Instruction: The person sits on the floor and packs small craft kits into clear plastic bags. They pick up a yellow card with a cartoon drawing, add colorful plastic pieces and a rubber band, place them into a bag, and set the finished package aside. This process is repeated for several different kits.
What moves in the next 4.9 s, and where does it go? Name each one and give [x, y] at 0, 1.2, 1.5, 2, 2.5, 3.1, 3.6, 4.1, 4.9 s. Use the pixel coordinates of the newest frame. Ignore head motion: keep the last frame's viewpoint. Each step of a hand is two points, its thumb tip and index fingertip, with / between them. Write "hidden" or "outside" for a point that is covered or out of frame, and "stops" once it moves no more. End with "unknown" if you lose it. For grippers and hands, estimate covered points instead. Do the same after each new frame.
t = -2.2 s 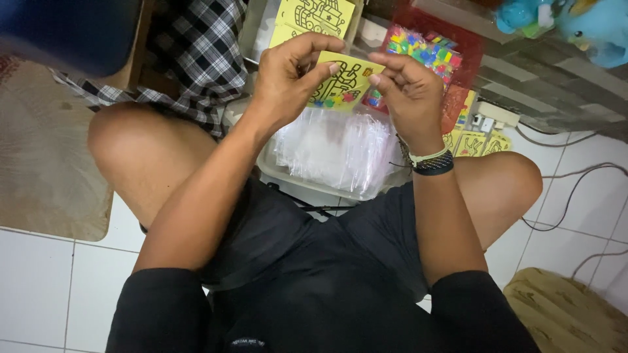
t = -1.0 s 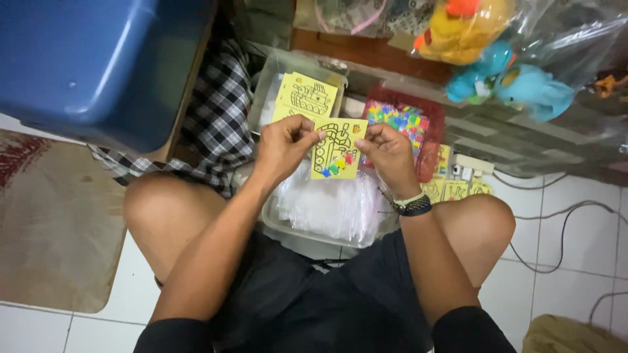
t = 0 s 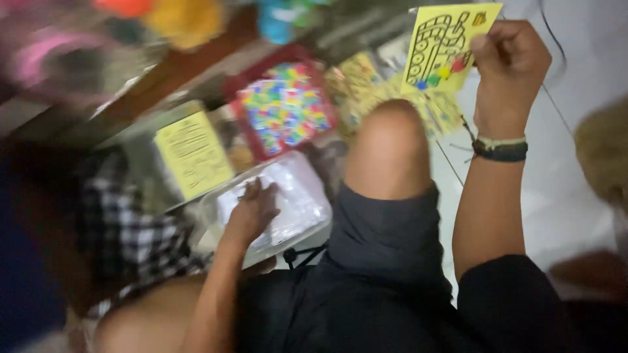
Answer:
bagged yellow tank card kit with colorful pieces: [446, 49] [433, 127] [432, 128] hidden hidden hidden hidden hidden hidden
clear plastic bag: hidden hidden hidden hidden [266, 194] [245, 174] [227, 156] [231, 164] [224, 167]
left hand: [275, 214]/[272, 186] [280, 210]/[284, 180] [283, 201]/[280, 187] [264, 200]/[263, 189] [266, 202]/[260, 200] [232, 191]/[234, 184] [237, 177]/[234, 167] [236, 182]/[226, 173] [227, 180]/[221, 169]
right hand: [478, 46]/[487, 38] [424, 146]/[436, 131] [421, 142]/[428, 131] [434, 82]/[433, 79] [239, 156]/[237, 153] [254, 163]/[249, 154] [231, 146]/[230, 116] [246, 178]/[238, 158] [235, 178]/[234, 168]

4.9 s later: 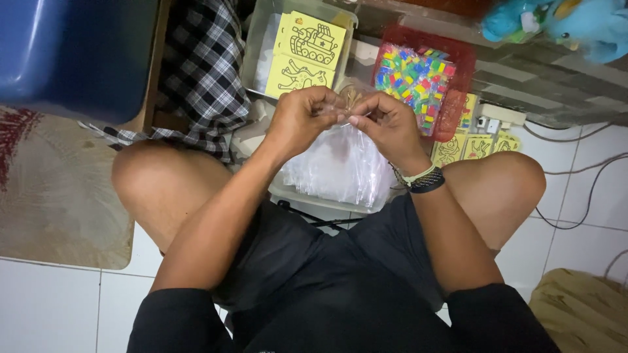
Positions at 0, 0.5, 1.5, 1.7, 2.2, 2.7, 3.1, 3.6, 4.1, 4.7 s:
yellow card with tank drawing: [313, 41] [313, 41] [299, 68] [300, 72] [303, 74] [302, 79] [397, 29] [381, 38] [366, 54] [375, 45]
clear plastic bag: [347, 106] [292, 48] [263, 36] [263, 36] [264, 31] [270, 31] [286, 58] [340, 95] [328, 98] [335, 97]
left hand: [338, 118]/[342, 105] [284, 52]/[282, 44] [255, 49]/[250, 40] [256, 51]/[250, 39] [259, 47]/[253, 32] [261, 46]/[257, 33] [284, 62]/[282, 50] [325, 105]/[330, 91] [320, 99]/[318, 98] [320, 97]/[327, 83]
right hand: [348, 122]/[354, 113] [345, 85]/[339, 79] [311, 82]/[312, 74] [313, 87]/[311, 68] [314, 87]/[311, 53] [316, 80]/[318, 80] [405, 66]/outside [387, 67]/[435, 12] [388, 68]/[405, 20] [403, 56]/[420, 11]

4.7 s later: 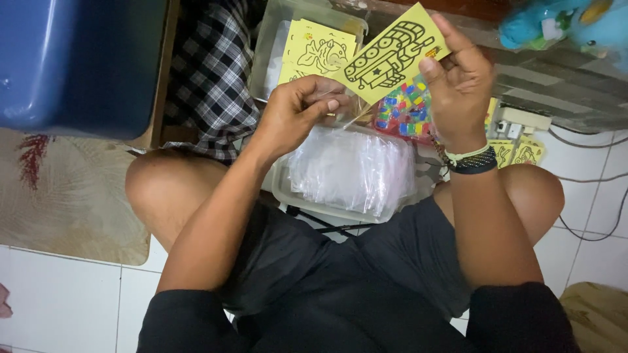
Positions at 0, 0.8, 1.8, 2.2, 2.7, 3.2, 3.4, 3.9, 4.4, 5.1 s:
yellow card with tank drawing: [391, 55] [338, 116] [326, 87] [320, 93] [318, 93] [332, 96] [347, 100] [353, 110] [356, 107] [324, 76]
clear plastic bag: [350, 106] [342, 110] [328, 82] [322, 87] [320, 88] [335, 90] [352, 91] [361, 102] [361, 99] [326, 71]
strip of colorful plastic pieces: hidden hidden hidden hidden [404, 94] [445, 55] [452, 51] [390, 86] [374, 98] [336, 84]
left hand: [335, 106]/[342, 92] [342, 108]/[345, 99] [315, 89]/[315, 84] [310, 94]/[308, 91] [306, 96]/[309, 86] [319, 99]/[322, 89] [333, 104]/[334, 92] [340, 115]/[345, 100] [342, 114]/[347, 98] [315, 81]/[315, 65]
right hand: [419, 66]/[436, 21] [361, 106]/[360, 99] [427, 61]/[424, 54] [398, 93]/[403, 101] [405, 101]/[405, 90] [451, 56]/[453, 51] [461, 55]/[469, 42] [394, 89]/[397, 75] [400, 86]/[400, 58] [370, 124]/[362, 116]

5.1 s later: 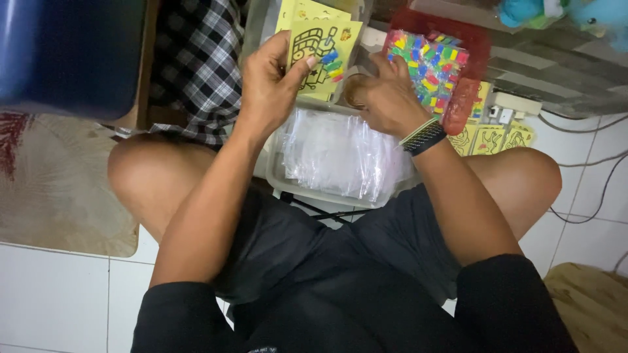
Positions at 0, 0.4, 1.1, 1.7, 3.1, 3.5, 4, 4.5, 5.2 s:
yellow card with tank drawing: [320, 57] [318, 54] [325, 59] [330, 69] [352, 96] [343, 95] [343, 91] [350, 92] [353, 94]
clear plastic bag: [322, 51] [319, 49] [326, 53] [333, 62] [356, 87] [347, 86] [347, 82] [354, 81] [355, 82]
strip of colorful plastic pieces: [333, 66] [329, 66] [335, 70] [338, 75] [354, 110] [352, 107] [353, 99] [353, 105] [353, 114]
thin wooden stick: hidden hidden [369, 78] [394, 66] [359, 74] hidden hidden hidden hidden
left hand: [310, 62]/[311, 44] [306, 62]/[309, 47] [314, 66]/[315, 52] [318, 73]/[316, 61] [341, 101]/[343, 91] [336, 99]/[341, 84] [336, 93]/[340, 83] [342, 85]/[347, 79] [342, 93]/[332, 21]
right hand: [365, 109]/[357, 101] [363, 110]/[357, 108] [364, 78]/[371, 73] [411, 49]/[414, 41] [385, 48]/[384, 39] [362, 77]/[356, 59] [383, 65]/outside [371, 81]/[375, 81] [392, 56]/[381, 71]

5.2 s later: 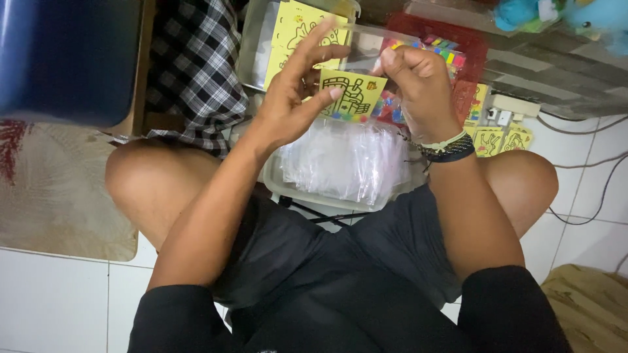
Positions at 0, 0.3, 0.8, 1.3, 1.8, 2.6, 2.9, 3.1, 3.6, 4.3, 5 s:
yellow card with tank drawing: [349, 96] [342, 98] [333, 90] [330, 93] [337, 87] [419, 54] [529, 110] [570, 197] [479, 200] [481, 185] hidden
clear plastic bag: [351, 84] [345, 87] [334, 87] [330, 93] [337, 87] [419, 54] [529, 110] [570, 197] [479, 200] [481, 185] hidden
strip of colorful plastic pieces: [349, 117] [342, 119] [334, 109] [330, 111] [340, 116] [433, 92] [541, 127] [565, 211] [475, 215] hidden hidden
left hand: [338, 96]/[327, 25] [326, 86]/[335, 64] [318, 77]/[322, 61] [316, 77]/[309, 77] [315, 82]/[308, 83] [316, 148]/[315, 129] [307, 145]/[309, 123] [318, 146]/[323, 123] [314, 150]/[323, 127] [309, 135]/[316, 124] [314, 139]/[314, 136]
right hand: [388, 58]/[377, 73] [379, 64]/[370, 56] [366, 82]/[363, 63] [362, 83]/[364, 80] [368, 80]/[371, 62] [473, 50]/[473, 45] [609, 163]/[608, 161] [609, 206]/[609, 204] [498, 203]/[497, 201] [467, 189]/[480, 186] [550, 105]/[564, 80]

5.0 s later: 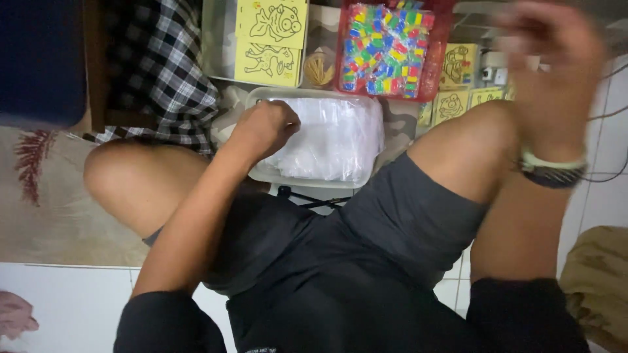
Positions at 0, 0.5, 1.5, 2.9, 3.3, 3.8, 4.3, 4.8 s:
clear plastic bag: [302, 127] [288, 107] [297, 109] [292, 79] [295, 86] [211, 43] [200, 22] [206, 41]
yellow card with fish drawing: [274, 21] [274, 21] [274, 21] [274, 21] [274, 21] [274, 21] [265, 34] [326, 36]
left hand: [291, 129]/[291, 127] [254, 119]/[259, 121] [233, 107]/[243, 105] [290, 99]/[288, 93] [299, 107]/[294, 93] [213, 58]/[203, 45] [201, 59]/[189, 47] [222, 58]/[214, 42]
right hand: [511, 40]/[517, 9] [315, 100]/[315, 90] [347, 87]/[359, 78] [307, 99]/[303, 72] [299, 108]/[299, 100] [266, 75]/[263, 59] [267, 41]/[273, 37] [342, 24]/[343, 22]

